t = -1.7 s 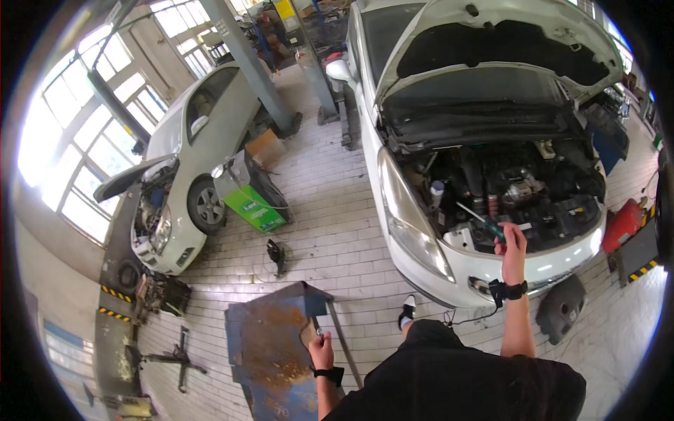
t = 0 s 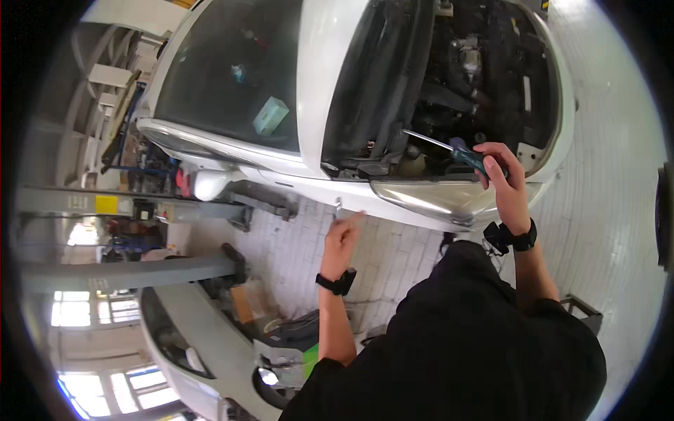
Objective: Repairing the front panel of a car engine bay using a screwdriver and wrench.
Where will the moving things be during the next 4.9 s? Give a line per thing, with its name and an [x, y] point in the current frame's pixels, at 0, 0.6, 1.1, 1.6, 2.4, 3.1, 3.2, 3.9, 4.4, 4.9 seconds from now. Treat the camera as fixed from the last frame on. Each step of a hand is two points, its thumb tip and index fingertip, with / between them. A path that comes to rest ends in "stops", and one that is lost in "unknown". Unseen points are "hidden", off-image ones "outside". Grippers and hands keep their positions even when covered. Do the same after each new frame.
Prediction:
green-handled screwdriver: [457, 153] [381, 135] [368, 144] [362, 144] [358, 141] [358, 138] [356, 140] [358, 139] [373, 161] [359, 165]
silver combination wrench: [338, 215] [367, 143] [366, 131] [365, 132] [355, 120] [367, 124] [365, 125] [370, 124] [387, 148] [369, 156]
left hand: [357, 229]/[359, 214] [373, 161]/[377, 161] [375, 156]/[379, 146] [371, 160]/[378, 144] [370, 144]/[375, 137] [382, 146]/[383, 137] [379, 147]/[382, 138] [383, 149]/[386, 138] [397, 168]/[400, 159] [375, 170]/[381, 163]
right hand: [488, 158]/[479, 152] [409, 147]/[400, 135] [408, 147]/[398, 135] [397, 150]/[389, 133] [395, 154]/[388, 156] [401, 151]/[399, 153] [399, 159]/[397, 160] [398, 156]/[397, 154] [411, 169]/[406, 174] [394, 171]/[397, 180]

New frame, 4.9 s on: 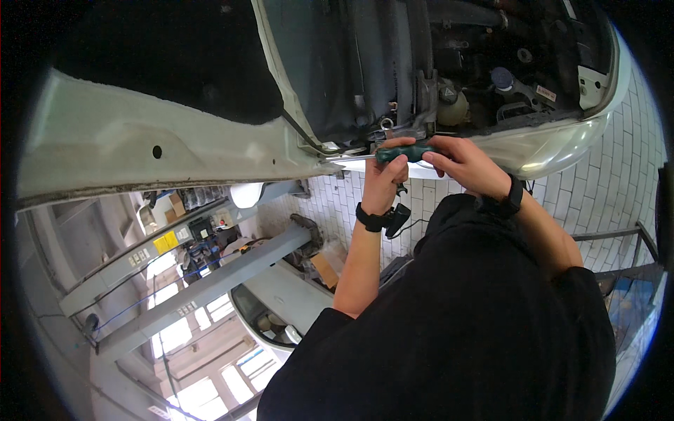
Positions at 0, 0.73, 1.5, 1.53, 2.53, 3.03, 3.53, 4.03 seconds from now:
green-handled screwdriver: [381, 156] [380, 157] [369, 163] [368, 164] [371, 162] stops
silver combination wrench: [391, 139] [388, 141] [381, 145] [380, 145] [376, 146] stops
left hand: [404, 157]/[409, 142] [401, 160]/[406, 145] [393, 162]/[400, 150] [392, 161]/[399, 150] [390, 158]/[395, 150] [387, 157]/[392, 150] stops
right hand: [428, 156]/[436, 160] [422, 158]/[431, 162] [408, 172]/[415, 168] [408, 172]/[415, 169] [411, 160]/[420, 164] [411, 168]/[417, 166] [410, 165]/[415, 161] [412, 164]/[416, 160]

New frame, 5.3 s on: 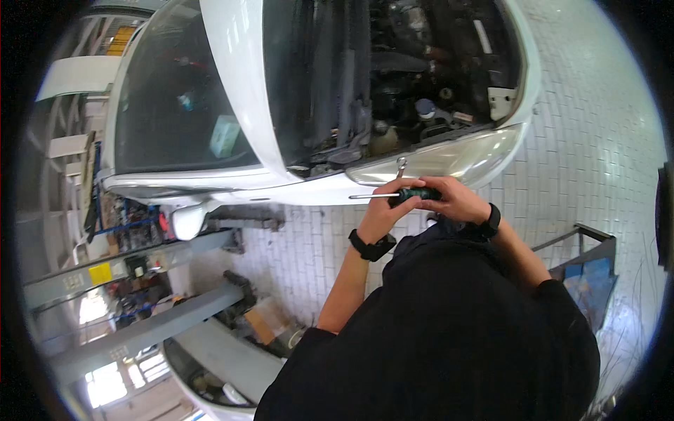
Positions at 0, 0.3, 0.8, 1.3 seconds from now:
green-handled screwdriver: [397, 195] [493, 175] [619, 180] [647, 197]
silver combination wrench: [400, 173] [396, 203] [418, 201] [460, 188]
left hand: [417, 199]/[419, 185] [411, 217]/[414, 209] [429, 211]/[431, 208] [468, 196]/[468, 196]
right hand: [422, 203]/[419, 189] [498, 196]/[497, 189] [612, 196]/[606, 194] [641, 209]/[638, 208]

